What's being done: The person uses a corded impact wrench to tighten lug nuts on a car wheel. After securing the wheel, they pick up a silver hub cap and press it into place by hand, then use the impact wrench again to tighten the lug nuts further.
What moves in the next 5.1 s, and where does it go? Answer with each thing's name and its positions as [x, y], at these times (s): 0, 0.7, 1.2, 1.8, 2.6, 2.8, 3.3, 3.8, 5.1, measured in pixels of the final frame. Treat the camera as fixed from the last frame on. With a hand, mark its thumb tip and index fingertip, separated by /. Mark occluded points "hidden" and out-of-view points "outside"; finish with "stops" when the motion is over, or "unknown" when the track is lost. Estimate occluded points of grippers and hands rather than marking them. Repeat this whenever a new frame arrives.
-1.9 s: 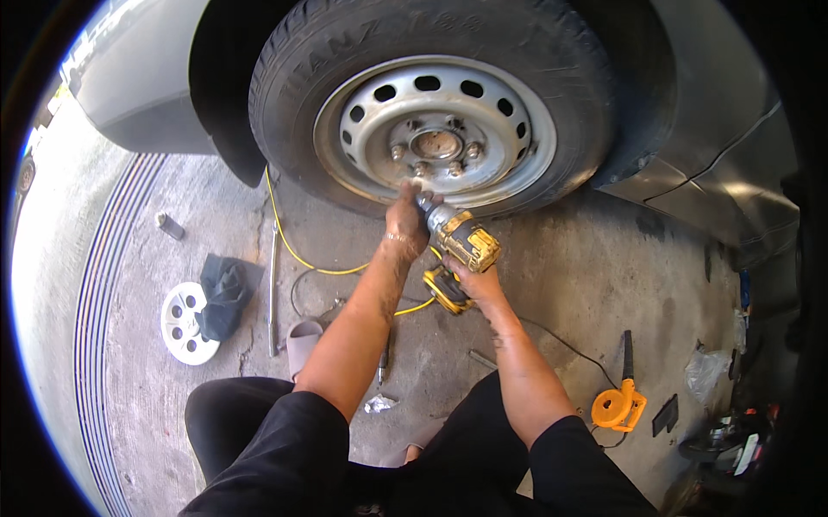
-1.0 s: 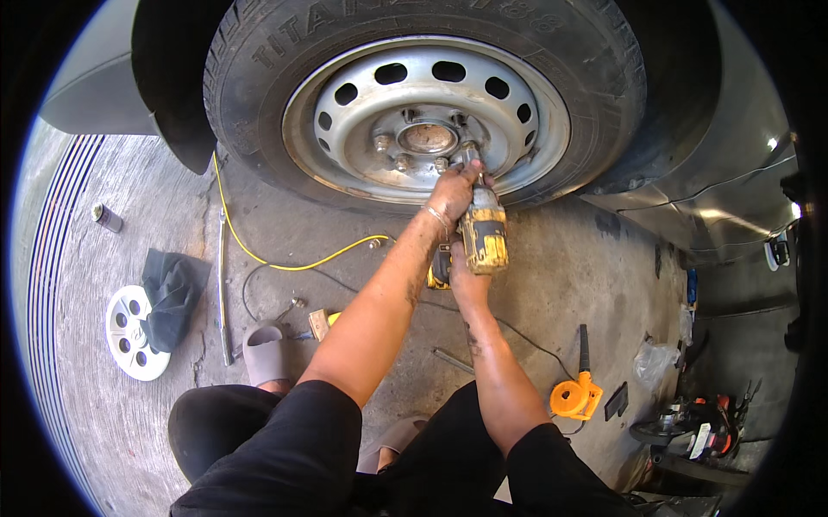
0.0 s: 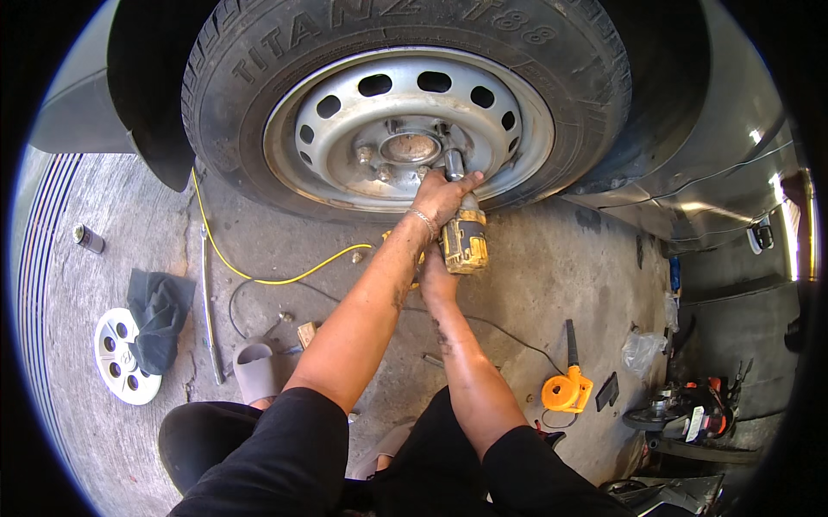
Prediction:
yellow impact wrench: [463, 237] [460, 238] [469, 245] [402, 303] [431, 251] [429, 248] [436, 249] [434, 250] [413, 262]
left hand: [480, 176]/[469, 181] [477, 172]/[473, 189] [455, 156]/[458, 165] [360, 281]/[373, 281] [444, 188]/[432, 197] [444, 194]/[421, 201] [450, 195]/[436, 208] [449, 195]/[437, 209] [396, 206]/[400, 210]
right hand: [427, 237]/[431, 230] [423, 238]/[429, 229] [434, 256]/[443, 246] [400, 323]/[399, 302] [394, 252]/[405, 239] [376, 256]/[381, 242] [389, 258]/[399, 240] [394, 254]/[402, 241] [389, 280]/[395, 266]

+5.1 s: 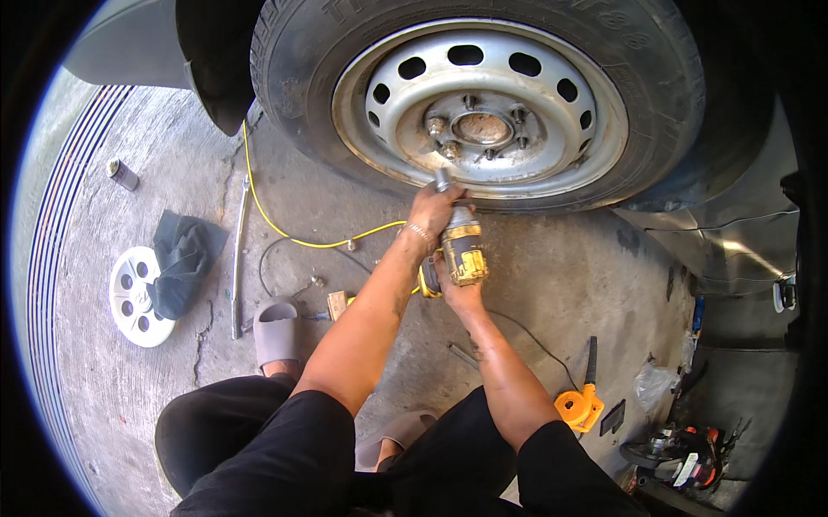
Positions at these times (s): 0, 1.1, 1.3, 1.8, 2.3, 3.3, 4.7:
yellow impact wrench: [462, 247] [445, 227] [445, 227] [446, 233] [413, 278] [453, 226] [437, 220]
chrome lug nut: [450, 150] [450, 150] [450, 150] [451, 150] [362, 247] hidden hidden
left hand: [454, 186]/[457, 192] [473, 165]/[468, 172] [471, 165]/[467, 173] [460, 150]/[464, 165] [367, 250]/[390, 251] [461, 157]/[462, 162] [466, 154]/[451, 163]
right hand: [433, 261]/[441, 248] [418, 230]/[428, 219] [419, 229]/[425, 220] [423, 240]/[442, 224] [411, 302]/[412, 281] [426, 231]/[431, 224] [397, 223]/[403, 217]

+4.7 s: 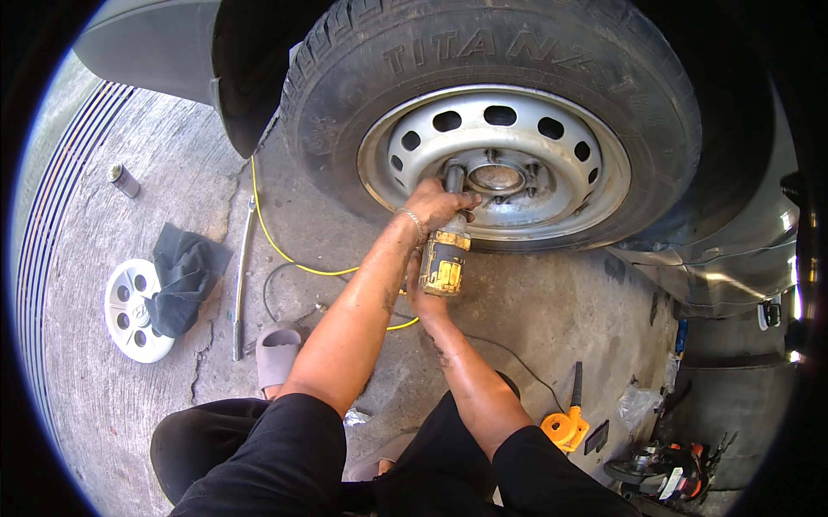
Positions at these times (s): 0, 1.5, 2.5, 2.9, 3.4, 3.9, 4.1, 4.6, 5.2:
yellow impact wrench: [445, 257] [451, 307] [444, 353] [439, 347] [436, 347] [465, 358] stops
silver hub cap: [140, 310] [140, 310] [140, 310] [140, 310] [141, 309] [158, 268] [374, 319] [509, 221] [511, 218]
chrome lug nut: hidden [391, 283] [409, 306] [385, 291] stops
left hand: [479, 199]/[462, 205] [392, 281]/[395, 276] [413, 329]/[405, 324] [232, 313]/[223, 306] [130, 334]/[126, 343] [98, 275]/[89, 251] [303, 271]/[317, 244] [462, 123]/[444, 114] [447, 179]/[441, 149]
right hand: [406, 258]/[410, 251] [434, 323]/[437, 307] [431, 346]/[441, 325] [427, 331]/[434, 310] [425, 321]/[429, 304] [417, 307]/[432, 273] [411, 317]/[434, 272] [511, 275]/[499, 262] [521, 264]/[514, 255]

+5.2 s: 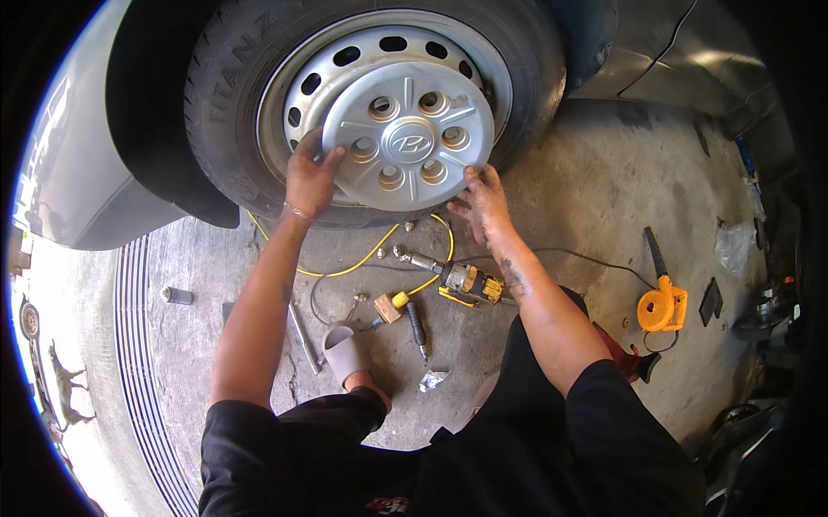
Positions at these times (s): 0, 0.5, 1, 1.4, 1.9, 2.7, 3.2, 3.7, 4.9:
silver hub cap: [409, 137] [391, 128] [394, 127] [394, 128] [396, 127] [393, 125] [394, 127] [388, 128] [395, 124]
left hand: [343, 148]/[330, 131] [340, 153]/[311, 154] [343, 158]/[313, 159] [343, 159]/[307, 159] [342, 158]/[290, 153] [354, 153]/[292, 169] [346, 152]/[286, 160] [335, 151]/[279, 149] [359, 131]/[294, 118]
right hand: [468, 165]/[468, 162] [460, 124]/[476, 113] [458, 119]/[475, 109] [456, 121]/[475, 109] [456, 123]/[480, 105] [445, 120]/[480, 107] [439, 121]/[469, 107] [434, 124]/[468, 112] [421, 128]/[468, 114]

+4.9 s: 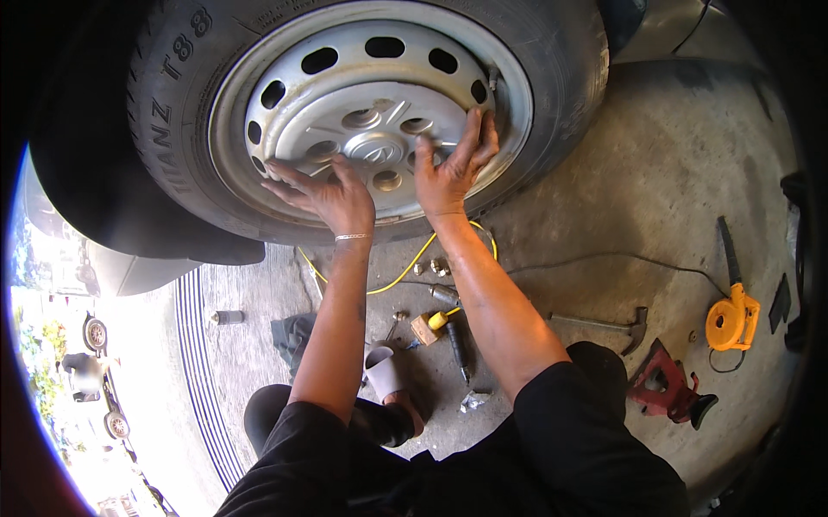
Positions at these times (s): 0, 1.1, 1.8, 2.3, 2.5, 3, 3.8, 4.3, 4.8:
left hand: [346, 156]/[264, 166] [394, 165]/[286, 170] [383, 179]/[298, 171] [386, 178]/[305, 184] [385, 175]/[304, 180] [378, 170]/[304, 175] [386, 179]/[302, 174] [366, 209]/[312, 174] [474, 327]/[464, 271]
right hand: [418, 139]/[474, 110] [432, 133]/[479, 106] [429, 140]/[483, 109] [422, 147]/[489, 118] [420, 142]/[486, 112] [422, 140]/[482, 107] [379, 153]/[483, 102] [377, 157]/[479, 106] unknown

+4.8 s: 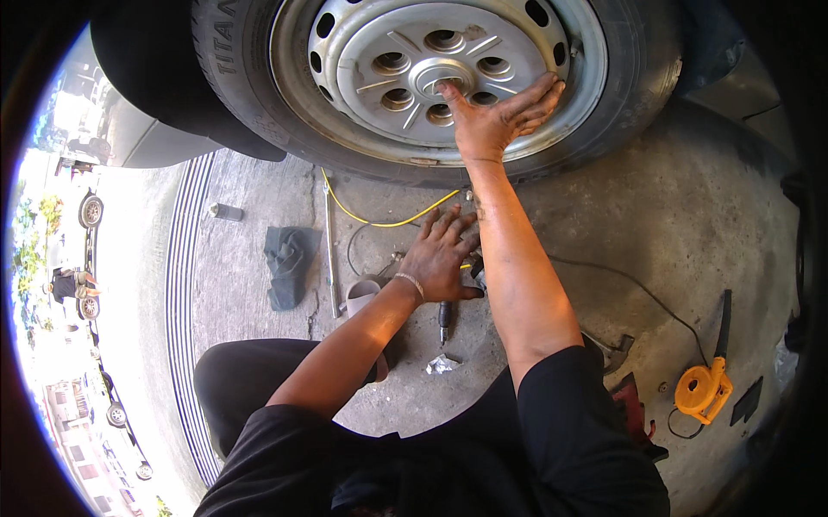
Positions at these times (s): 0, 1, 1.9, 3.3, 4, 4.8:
yellow impact wrench: [479, 271] [292, 249] [284, 221] [231, 175] stops
silver hub cap: [442, 79] [443, 76] [476, 90] [457, 96] [443, 96] [426, 104]
car wheel with tire: [437, 58] [437, 58] [437, 58] [444, 65] [444, 77] [441, 62]
left hand: [473, 289]/[482, 230] [291, 274]/[280, 220] [299, 226]/[269, 234] [257, 110]/[240, 112] [253, 136]/[248, 136] [251, 128]/[251, 122]

